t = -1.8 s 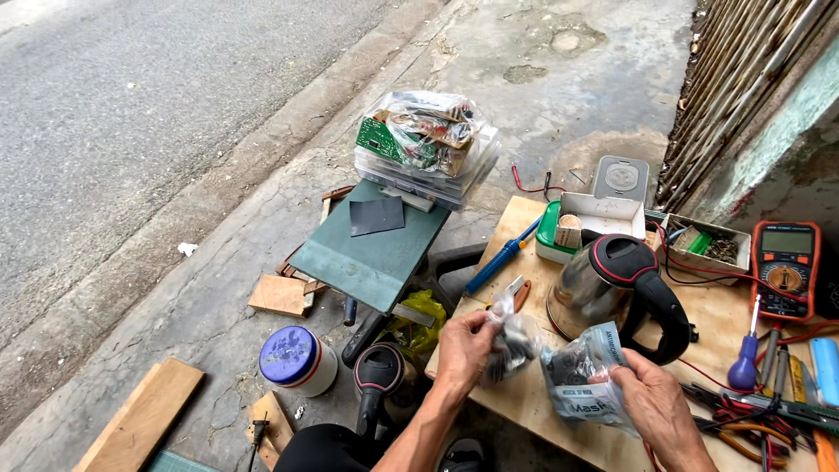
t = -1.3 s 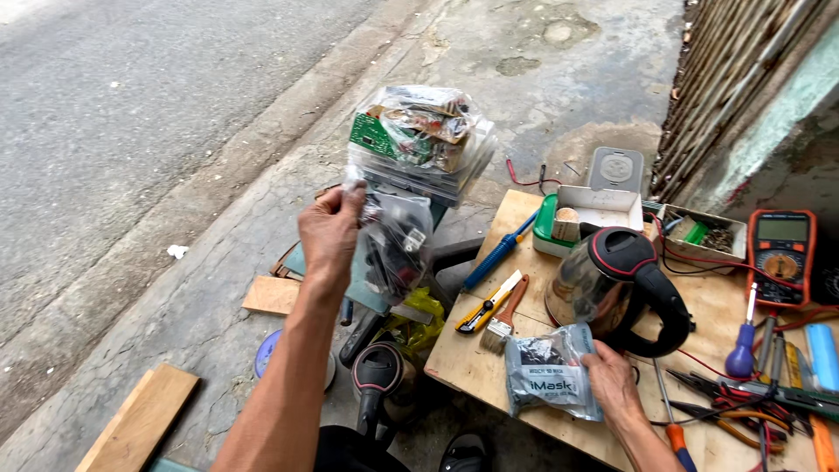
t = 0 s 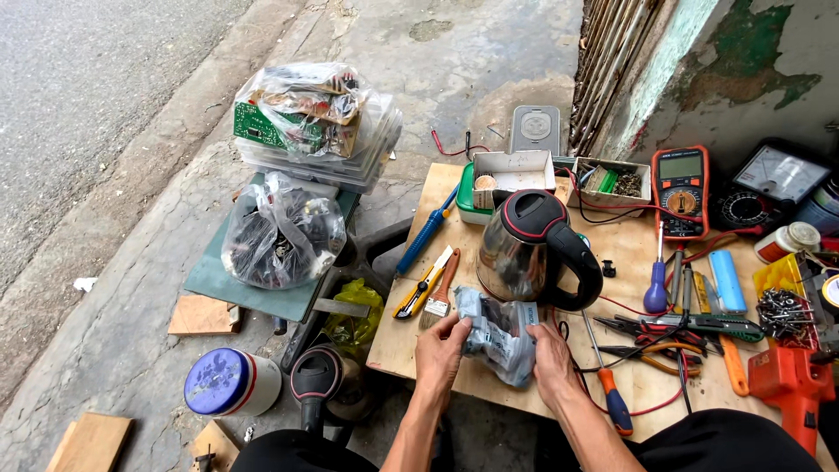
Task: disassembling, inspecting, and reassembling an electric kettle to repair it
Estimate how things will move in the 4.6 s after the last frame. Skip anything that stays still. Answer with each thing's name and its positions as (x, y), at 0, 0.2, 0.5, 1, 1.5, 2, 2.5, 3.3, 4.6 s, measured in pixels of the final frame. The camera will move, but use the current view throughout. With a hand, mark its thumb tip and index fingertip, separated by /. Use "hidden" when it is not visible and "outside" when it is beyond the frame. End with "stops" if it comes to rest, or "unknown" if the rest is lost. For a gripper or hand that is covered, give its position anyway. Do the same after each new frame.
iMask plastic pouch: (497, 334) (493, 314) (500, 311) (513, 303) (525, 294) (532, 316) (535, 333) (573, 336) (438, 301)
left hand: (468, 320)/(460, 312) (474, 304)/(479, 296) (486, 304)/(493, 296) (502, 302)/(511, 296) (510, 286)/(515, 282) (508, 328)/(515, 317) (559, 384)/(565, 377) (498, 341)/(529, 345) (398, 325)/(392, 315)
right hand: (530, 330)/(538, 342) (511, 335)/(504, 329) (511, 339)/(511, 322) (515, 336)/(519, 314) (529, 324)/(532, 317) (538, 332)/(540, 328) (554, 337)/(567, 326) (598, 328)/(597, 320) (588, 374)/(594, 351)

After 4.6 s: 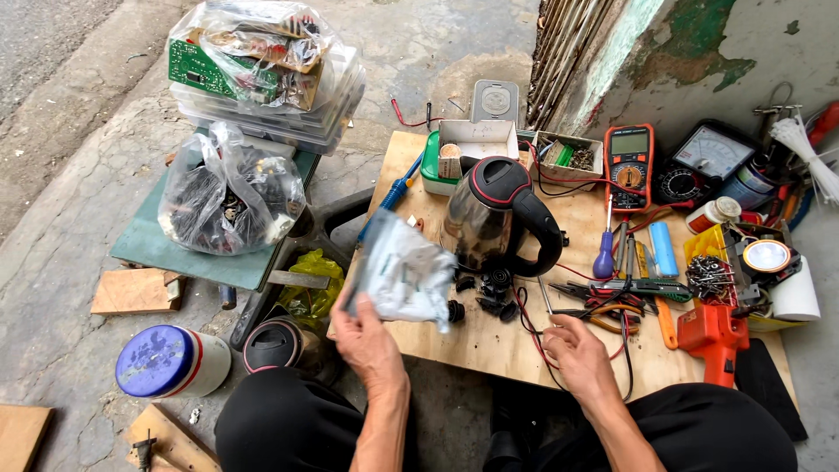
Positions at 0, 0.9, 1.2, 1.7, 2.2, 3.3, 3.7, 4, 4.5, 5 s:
iMask plastic pouch: (404, 273) (382, 316) stops
round black kettle connector: (455, 312) (455, 312) (455, 312) (454, 315) (464, 301) (463, 239) (473, 237) (466, 238) stops
left hand: (360, 299)/(353, 289) (360, 328)/(320, 329) (356, 322)/(319, 311) (458, 324)/(451, 296) (465, 311)/(456, 285) (470, 250)/(467, 226) (489, 251)/(485, 217) (481, 252)/(463, 201) (472, 248)/(454, 196) (469, 248)/(454, 194)
right hand: (544, 340)/(548, 319) (499, 317)/(522, 291) (485, 300)/(494, 272) (510, 303)/(507, 287) (527, 290)/(527, 272) (522, 217)/(507, 224) (500, 231)/(492, 222) (487, 240)/(485, 231) stops

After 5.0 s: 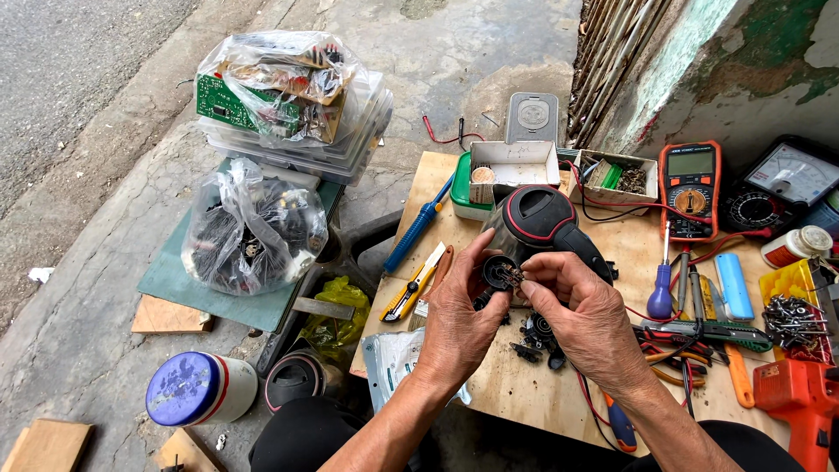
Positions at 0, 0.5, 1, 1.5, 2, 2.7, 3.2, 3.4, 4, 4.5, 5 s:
steel electric kettle with black handle: (532, 235) (532, 235) (532, 235) (527, 244) (576, 212) (651, 192) (643, 192) (642, 193) (638, 200) (640, 198) (625, 212)
round black kettle connector: (501, 273) (499, 273) (505, 269) (425, 258) (422, 257) (513, 245) (527, 216) (527, 222) (528, 234) (523, 238) (523, 248)
left hand: (506, 288)/(489, 227) (501, 291)/(491, 235) (526, 287)/(509, 244) (424, 235)/(422, 234) (408, 242)/(420, 245) (509, 250)/(503, 218) (536, 231)/(516, 188) (541, 238)/(516, 195) (543, 251)/(518, 202) (528, 246)/(514, 226) (534, 268)/(514, 216)
right hand: (524, 283)/(522, 266) (522, 290)/(520, 272) (526, 280)/(524, 258) (546, 282)/(592, 238) (602, 220)/(633, 183) (796, 207)/(770, 231) (778, 207)/(760, 248) (777, 206)/(760, 247) (777, 211)/(762, 237) (776, 211)/(762, 241) (756, 221)/(737, 242)

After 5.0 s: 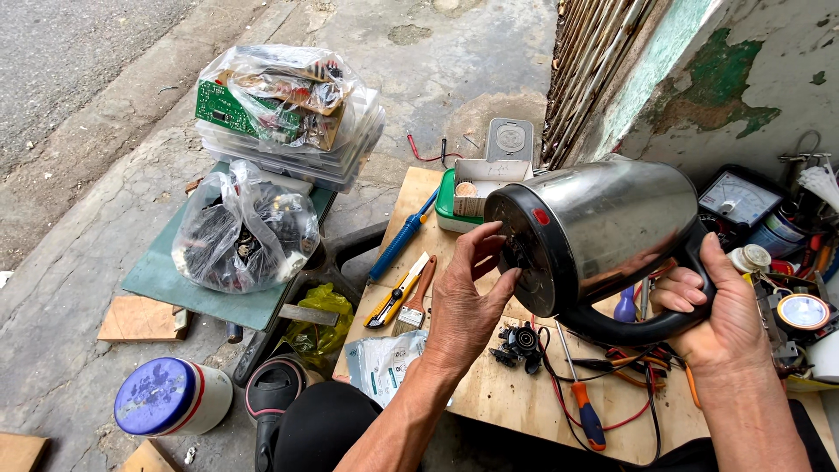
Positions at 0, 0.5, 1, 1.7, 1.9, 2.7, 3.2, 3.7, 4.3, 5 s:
steel electric kettle with black handle: (596, 229) (600, 227) (630, 219) (640, 223) (642, 227) (648, 215) (624, 213) (670, 213) (654, 221) (620, 228)
round black kettle connector: (510, 253) (522, 248) (467, 311) hidden hidden (505, 279) (505, 279) (505, 279) (513, 253) (521, 240)
round black kettle connector: hidden hidden hidden (498, 273) (495, 274) (554, 221) (525, 223) hidden hidden hidden
left hand: (518, 274)/(501, 225) (530, 275)/(505, 225) (467, 300)/(449, 285) (505, 284)/(498, 261) (504, 285)/(497, 259) (564, 218)/(553, 201) (529, 235)/(520, 218) (476, 295)/(470, 259) (522, 266)/(513, 237) (521, 261)/(524, 212)
right hand: (707, 238)/(692, 257) (717, 235)/(692, 240) (736, 229)/(726, 250) (752, 236)/(741, 269) (752, 240)/(743, 271) (759, 237)/(743, 265) (736, 233)/(718, 267) (783, 238)/(763, 270) (774, 244)/(761, 274) (736, 241)/(722, 268)

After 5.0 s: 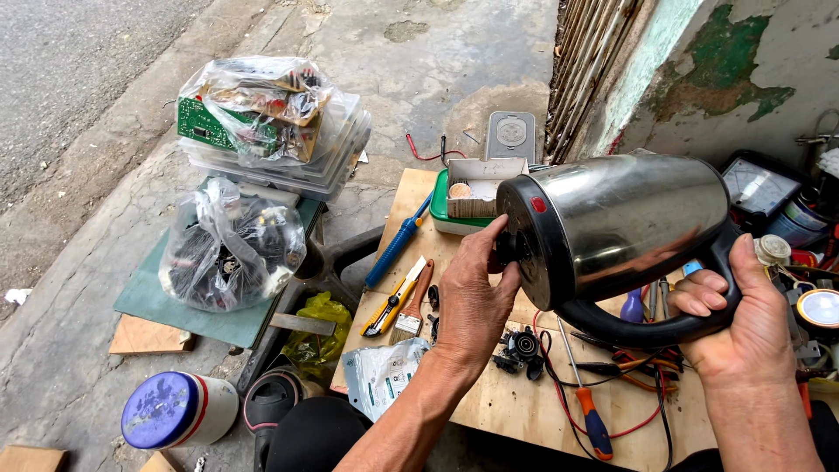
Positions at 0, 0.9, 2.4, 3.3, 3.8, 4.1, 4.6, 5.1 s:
steel electric kettle with black handle: (616, 226) (619, 226) (584, 234) (506, 245) (493, 252) stops
round black kettle connector: (505, 245) (519, 242) (507, 248) (415, 291) (423, 309) (435, 314) (495, 318) (492, 319)
left hand: (506, 267)/(507, 216) (527, 258)/(514, 227) (521, 268)/(504, 230) (403, 308)/(407, 267) (403, 315)/(420, 282) (414, 313)/(443, 297) (483, 331)/(481, 300) (478, 326)/(485, 311)
right hand: (743, 236)/(728, 265) (742, 240)/(728, 264) (692, 247)/(672, 258) (529, 261)/(555, 222) (509, 282)/(531, 238) (528, 297)/(556, 245) (523, 328)/(520, 312) (516, 319)/(510, 316)

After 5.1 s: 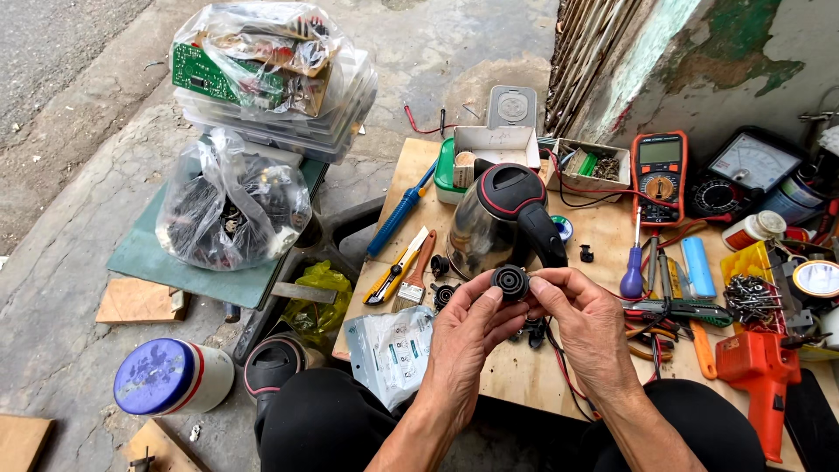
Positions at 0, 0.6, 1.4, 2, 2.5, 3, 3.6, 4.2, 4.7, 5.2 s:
round black kettle connector: (510, 282) (517, 297) (520, 302) (521, 305) (522, 303) (590, 270) (589, 308) (570, 344) (555, 373) (567, 376)
round black kettle connector: (439, 265) (439, 265) (439, 265) (439, 265) (439, 265) (446, 263) (453, 288) (454, 323) (463, 324) (462, 321)
left hand: (498, 287)/(502, 274) (510, 306)/(513, 293) (516, 316)/(512, 301) (518, 317)/(512, 305) (518, 328)/(513, 302) (448, 274)/(442, 246) (458, 301)/(435, 278) (466, 331)/(446, 309) (467, 330)/(457, 306) (462, 328)/(459, 307)
right hand: (533, 283)/(526, 281) (537, 282)/(528, 281) (537, 285)/(530, 285) (535, 287)/(527, 289) (525, 296)/(520, 285) (605, 260)/(593, 254) (576, 279)/(576, 279) (524, 331)/(535, 316) (537, 338)/(543, 345) (551, 342)/(540, 344)

